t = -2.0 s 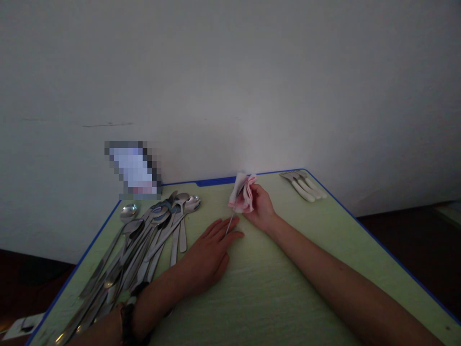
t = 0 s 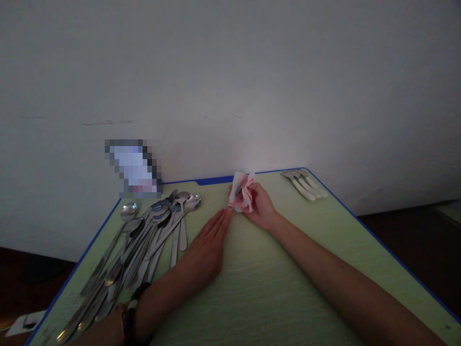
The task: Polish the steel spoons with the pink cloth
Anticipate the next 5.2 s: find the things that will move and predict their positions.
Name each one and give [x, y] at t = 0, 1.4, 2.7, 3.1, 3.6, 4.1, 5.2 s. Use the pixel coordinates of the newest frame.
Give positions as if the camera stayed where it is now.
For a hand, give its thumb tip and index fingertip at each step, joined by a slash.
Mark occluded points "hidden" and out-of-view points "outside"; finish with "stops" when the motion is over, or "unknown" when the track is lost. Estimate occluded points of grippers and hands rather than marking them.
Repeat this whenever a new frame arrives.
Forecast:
left hand: [212, 245]/[233, 211] [216, 240]/[232, 213] [228, 240]/[236, 219] [227, 240]/[235, 220] [229, 242]/[241, 221] [232, 241]/[237, 240] [227, 247]/[231, 250]

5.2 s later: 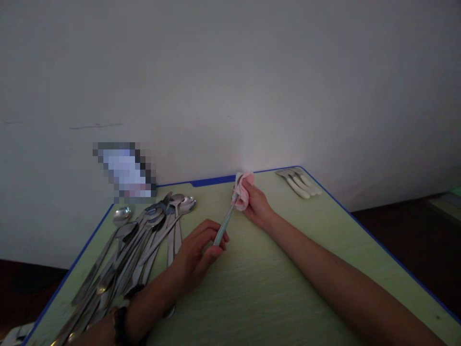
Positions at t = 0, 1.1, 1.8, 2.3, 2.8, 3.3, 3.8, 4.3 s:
left hand: [219, 247]/[224, 251] [232, 252]/[235, 253] [229, 245]/[234, 248] [222, 239]/[223, 251] [216, 244]/[217, 258] [219, 261]/[218, 228] [219, 263]/[229, 248] [202, 245]/[213, 265]
right hand: [241, 177]/[239, 183] [240, 176]/[238, 184] [239, 176]/[236, 185] [255, 172]/[246, 178] [239, 176]/[237, 183] [235, 180]/[234, 187] [235, 180]/[232, 187] [248, 172]/[240, 179]

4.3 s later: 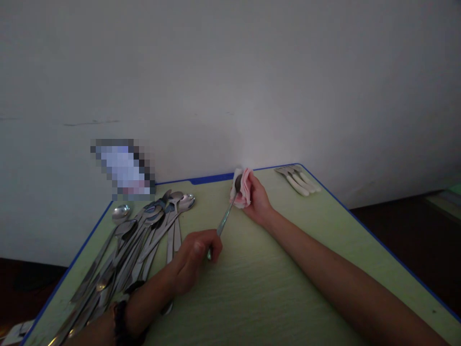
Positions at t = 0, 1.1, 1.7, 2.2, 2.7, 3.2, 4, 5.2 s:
long steel spoon: [228, 212] [228, 220] [226, 225] [230, 220] [229, 218] [229, 214] [222, 220] [221, 208]
pink and white cloth: [242, 188] [236, 190] [232, 194] [239, 190] [237, 191] [237, 189] [236, 184] [224, 208]
left hand: [201, 243]/[213, 262] [232, 265]/[215, 278] [236, 262]/[220, 277] [237, 266]/[222, 276] [238, 258]/[224, 272] [238, 258]/[223, 273] [233, 272]/[208, 282] [233, 259]/[216, 270]
right hand: [248, 170]/[240, 177] [238, 174]/[231, 185] [226, 185]/[226, 194] [236, 176]/[232, 184] [235, 176]/[228, 187] [245, 169]/[228, 181] [242, 174]/[236, 178] [222, 205]/[221, 204]

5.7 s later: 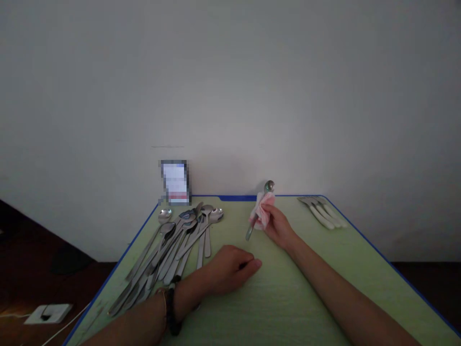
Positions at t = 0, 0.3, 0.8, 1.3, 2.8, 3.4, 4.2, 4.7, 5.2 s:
long steel spoon: [259, 210] [260, 214] [254, 218] [255, 218] [249, 216] [246, 216] [252, 215] [250, 216] [249, 218]
pink and white cloth: [262, 210] [264, 210] [258, 216] [258, 215] [253, 215] [247, 216] [246, 218] [246, 218] [250, 213]
left hand: [259, 263]/[243, 276] [252, 248]/[248, 249] [249, 254]/[254, 255] [248, 259]/[255, 263] [246, 241]/[245, 259] [244, 239]/[243, 254] [243, 236]/[243, 251] [244, 237]/[242, 255] [245, 238]/[246, 253]
right hand: [261, 204]/[261, 206] [262, 205]/[262, 208] [254, 210]/[254, 212] [254, 210]/[253, 212] [251, 210]/[250, 214] [251, 226]/[244, 225] [239, 230]/[240, 233] [240, 228]/[241, 233] [245, 218]/[244, 222]

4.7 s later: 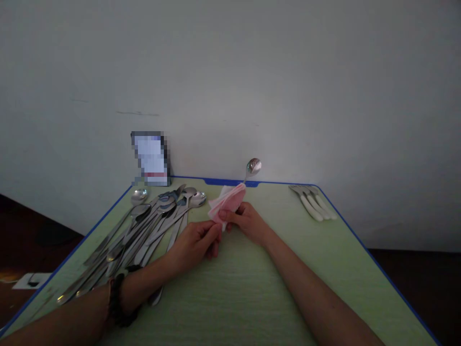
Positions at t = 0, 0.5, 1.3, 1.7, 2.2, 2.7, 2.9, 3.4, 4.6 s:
long steel spoon: [233, 201] [231, 203] [231, 204] [230, 204] [229, 200] [228, 201] [228, 201] [230, 206] [232, 221]
pink and white cloth: [227, 204] [233, 198] [232, 198] [231, 199] [225, 203] [225, 203] [225, 204] [228, 201] [244, 193]
left hand: [223, 224]/[219, 243] [223, 225]/[223, 241] [222, 227]/[226, 240] [222, 229]/[224, 242] [221, 227]/[225, 239] [223, 228]/[224, 245] [223, 229]/[222, 246] [225, 234]/[224, 252] [224, 244]/[219, 260]
right hand: [219, 214]/[221, 220] [226, 203]/[226, 208] [225, 204]/[225, 207] [224, 206]/[224, 207] [217, 220]/[219, 215] [218, 222]/[219, 217] [218, 221]/[219, 217] [223, 212]/[222, 214] [244, 185]/[239, 192]

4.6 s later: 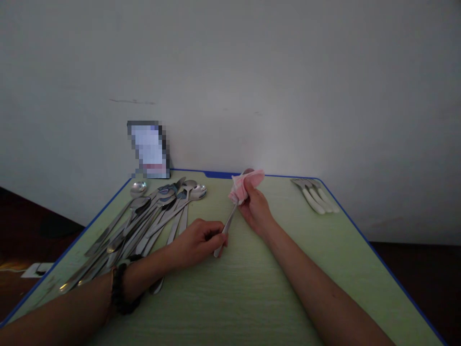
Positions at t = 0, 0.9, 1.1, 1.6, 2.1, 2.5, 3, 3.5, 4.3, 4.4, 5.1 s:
long steel spoon: [233, 213] [220, 233] [220, 231] [221, 227] [223, 227] [222, 226] [224, 232] [222, 231] [221, 219] [219, 219] [223, 222]
pink and white cloth: [245, 185] [247, 184] [241, 183] [238, 190] [237, 192] [237, 193] [241, 192] [242, 190] [245, 186] [236, 188] [234, 195]
left hand: [225, 236]/[220, 252] [226, 231]/[214, 251] [226, 229]/[218, 250] [226, 229]/[216, 251] [227, 228]/[216, 252] [225, 229]/[213, 252] [226, 236]/[213, 250] [226, 236]/[211, 251] [225, 217]/[218, 239] [224, 216]/[217, 238] [225, 222]/[226, 228]
right hand: [245, 177]/[240, 184] [245, 180]/[239, 182] [239, 183]/[236, 184] [230, 191]/[230, 189] unknown

